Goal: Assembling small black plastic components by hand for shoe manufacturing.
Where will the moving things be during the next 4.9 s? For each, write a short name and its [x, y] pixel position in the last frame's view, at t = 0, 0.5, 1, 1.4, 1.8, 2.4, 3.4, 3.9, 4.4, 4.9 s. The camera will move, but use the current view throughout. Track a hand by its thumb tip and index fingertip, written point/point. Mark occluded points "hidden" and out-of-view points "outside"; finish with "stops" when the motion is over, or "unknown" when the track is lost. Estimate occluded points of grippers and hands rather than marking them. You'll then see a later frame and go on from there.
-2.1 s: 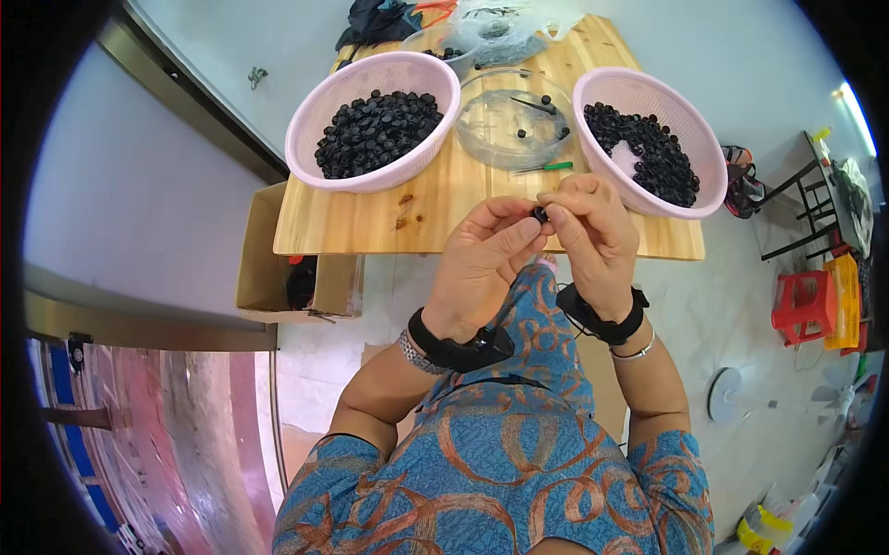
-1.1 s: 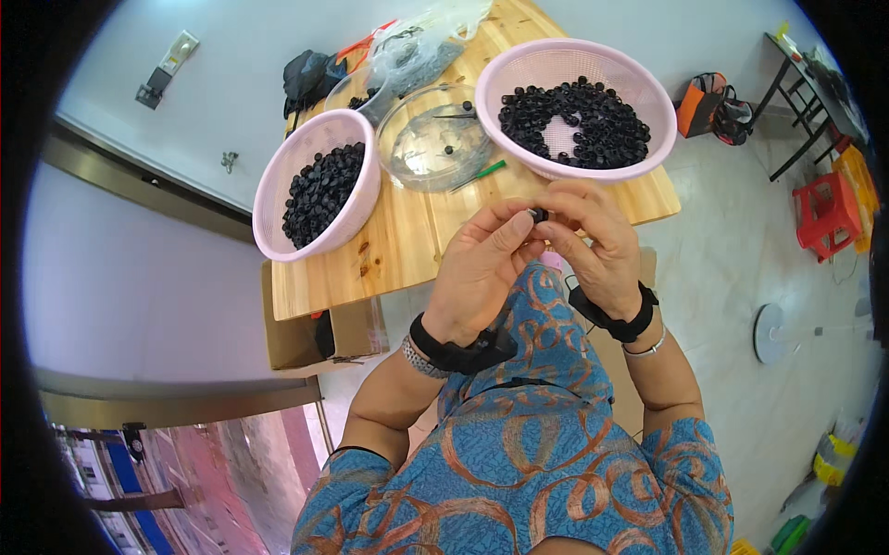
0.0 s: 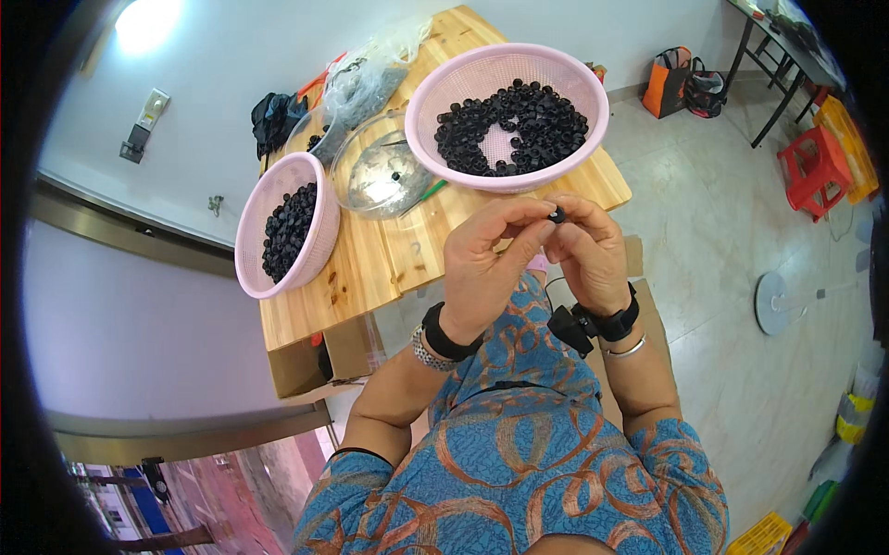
small black plastic insert: [557, 215] [568, 219] [590, 215] [614, 224] [620, 228] [627, 225] [496, 222] [480, 240] [475, 257] [463, 262]
round black plastic cap: hidden hidden hidden hidden hidden hidden [465, 208] [458, 232] [459, 246] [459, 248]
left hand: [544, 229]/[545, 210] [532, 224]/[528, 194] [488, 178]/[491, 152] [479, 113]/[487, 102] [503, 107]/[510, 103] [517, 137]/[526, 127] [447, 216]/[464, 191] [444, 245]/[458, 216] [449, 263]/[459, 229] [444, 261]/[457, 230]
right hand: [570, 222]/[555, 198] [575, 230]/[569, 202] [598, 225]/[586, 197] [625, 231]/[606, 205] [630, 237]/[616, 218] [632, 230]/[625, 214] [497, 237]/[499, 207] [481, 257]/[484, 230] [476, 270]/[481, 245] [470, 274]/[479, 255]

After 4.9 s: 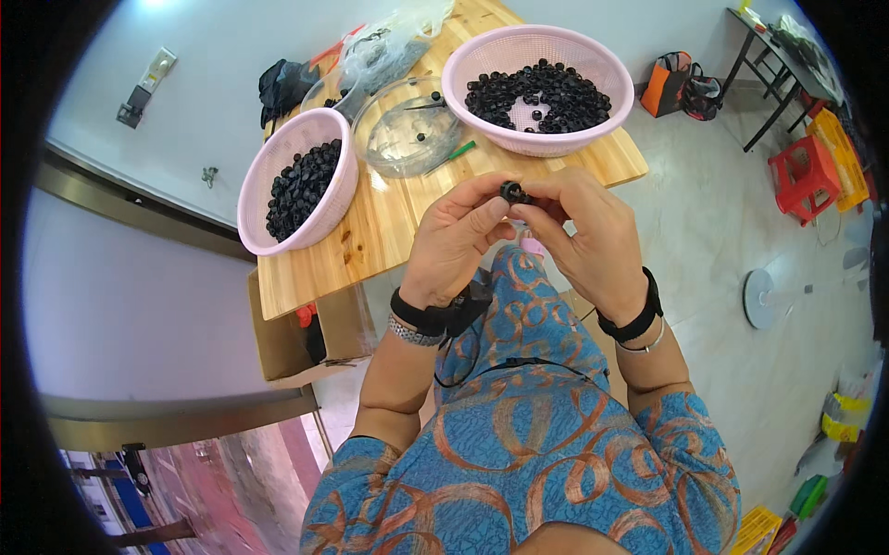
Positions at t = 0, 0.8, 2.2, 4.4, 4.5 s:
small black plastic insert: [524, 198] [537, 206] [530, 220] hidden hidden
round black plastic cap: [510, 191] [527, 202] [523, 217] hidden hidden
left hand: [495, 203]/[507, 176] [507, 210]/[520, 184] [508, 227]/[518, 202] [277, 134]/[283, 130] [278, 124]/[283, 121]
right hand: [529, 211]/[540, 192] [542, 223]/[558, 205] [541, 231]/[548, 209] [475, 210]/[473, 192] [473, 210]/[471, 193]

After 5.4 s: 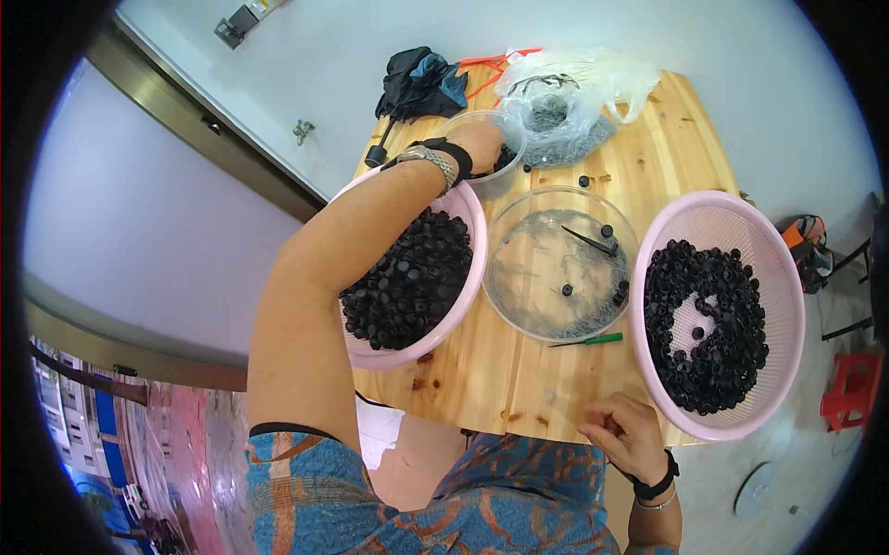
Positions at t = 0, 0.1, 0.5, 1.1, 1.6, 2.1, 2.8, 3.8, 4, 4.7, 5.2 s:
small black plastic insert: hidden hidden [491, 127] [430, 468] [445, 451] [443, 438] [450, 436] [510, 485] [532, 500] [591, 500] [686, 506]
left hand: [485, 167]/[487, 158] [483, 161]/[487, 150] [483, 129]/[495, 123] [414, 471]/[428, 457] [433, 454]/[447, 443] [431, 442]/[444, 430] [438, 437]/[450, 425] [502, 484]/[517, 459] [521, 499]/[539, 473] [574, 502]/[588, 489] [653, 494]/[670, 461]
right hand: [583, 430]/[595, 414] [585, 432]/[596, 415] [582, 460]/[597, 441] [579, 265]/[586, 254] [553, 255]/[549, 242] [564, 256]/[569, 249] [543, 265]/[551, 260] [531, 507]/[529, 505] [546, 525]/[553, 518] [585, 523]/[597, 505] [675, 515]/[696, 497]

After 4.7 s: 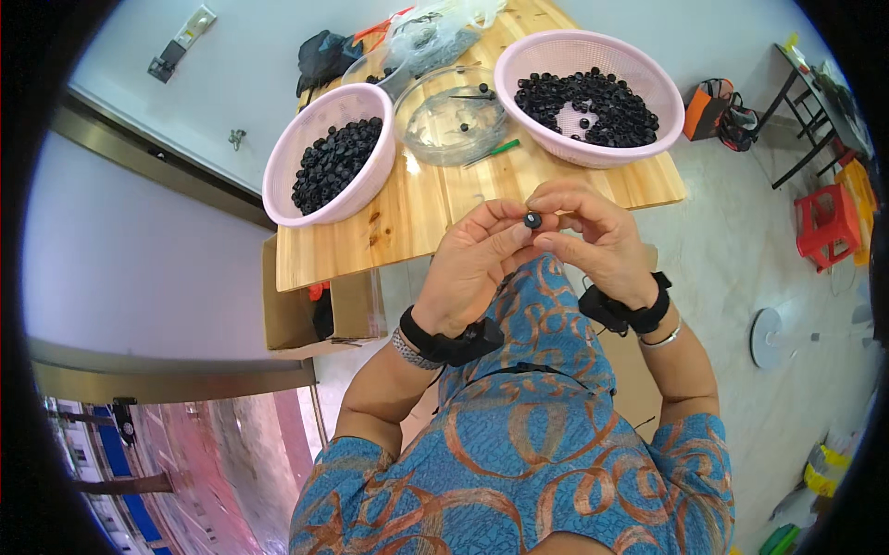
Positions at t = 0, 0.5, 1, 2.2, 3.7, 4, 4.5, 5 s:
small black plastic insert: [533, 219] [634, 203] [691, 204] [693, 208] [560, 221] [564, 228] [571, 233] [572, 241]
round black plastic cap: hidden hidden hidden [626, 78] [534, 209] [544, 219] [550, 224] [562, 236]
left hand: [518, 224]/[524, 209] [572, 169]/[578, 158] [578, 75]/[580, 72] [628, 83]/[626, 79] [507, 199]/[540, 201] [532, 220]/[544, 200] [537, 228]/[550, 206] [547, 244]/[554, 215]
right hand: [543, 243]/[536, 211] [633, 220]/[635, 189] [686, 218]/[690, 192] [696, 220]/[696, 198] [563, 233]/[571, 211] [563, 246]/[577, 221] [575, 250]/[591, 233] [584, 260]/[598, 245]

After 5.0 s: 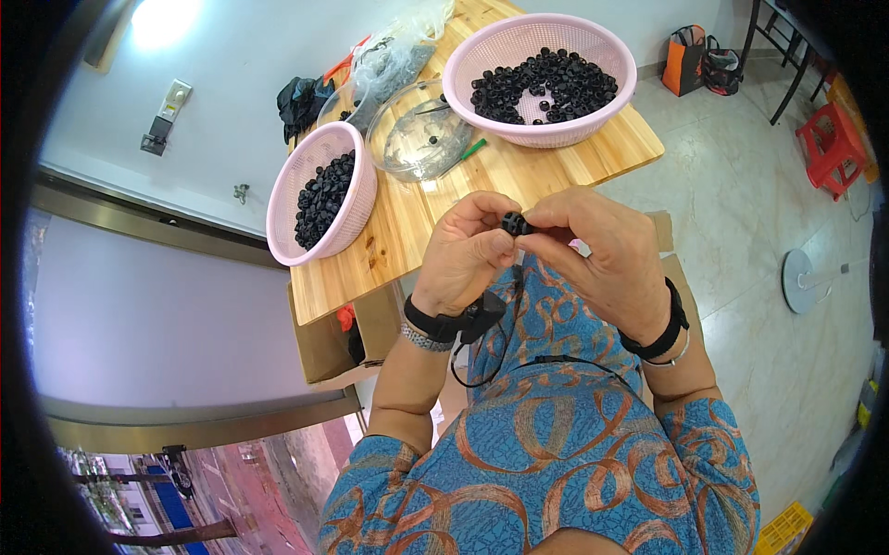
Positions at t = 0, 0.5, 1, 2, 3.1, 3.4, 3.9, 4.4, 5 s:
small black plastic insert: [524, 226] [531, 239] [532, 243] [520, 257] [508, 230] [502, 225] [487, 216] [474, 214] [459, 212]
round black plastic cap: [513, 223] [522, 236] [523, 241] [514, 259] [501, 231] [495, 225] [482, 217] [473, 215] [462, 211]
left hand: [501, 234]/[507, 205] [511, 248]/[516, 221] [513, 251]/[517, 228] [504, 263]/[519, 248] [480, 232]/[520, 223] [482, 232]/[515, 218] [459, 217]/[497, 208] [466, 230]/[493, 219] [434, 216]/[470, 207]
right hand: [536, 242]/[545, 223] [544, 251]/[552, 232] [542, 257]/[556, 240] [520, 284]/[523, 243] [510, 248]/[511, 218] [508, 238]/[505, 206] [493, 231]/[482, 201] [483, 243]/[467, 216] [472, 228]/[455, 202]

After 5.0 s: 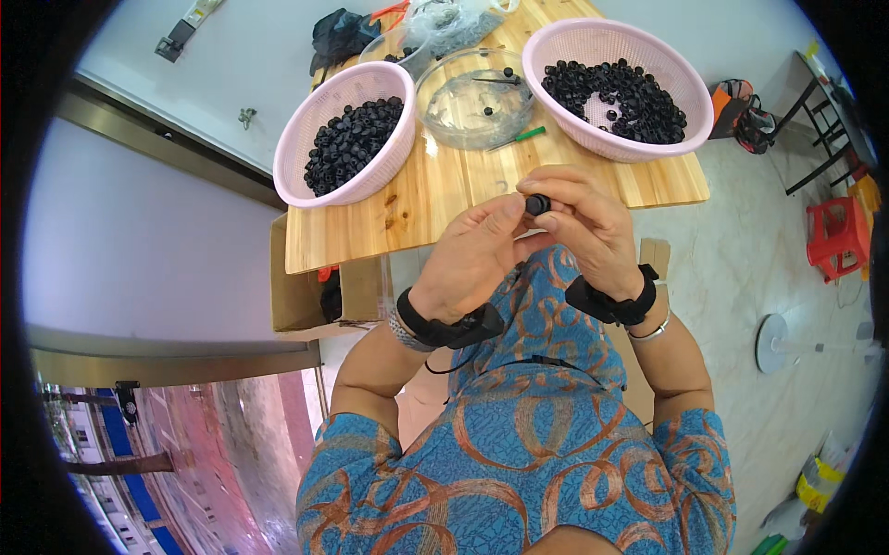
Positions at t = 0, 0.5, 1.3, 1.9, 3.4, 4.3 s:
small black plastic component: hidden hidden hidden [430, 32] [423, 111] [359, 124]
left hand: [510, 201]/[547, 202] [323, 124]/[331, 93] [403, 61]/[406, 57] [424, 33]/[434, 27] [408, 106]/[433, 91] [346, 131]/[363, 114]
right hand: [543, 224]/[532, 192] [539, 204]/[530, 175] [540, 214]/[537, 200] [541, 209]/[537, 192] [429, 138]/[429, 92] [432, 169]/[428, 134]

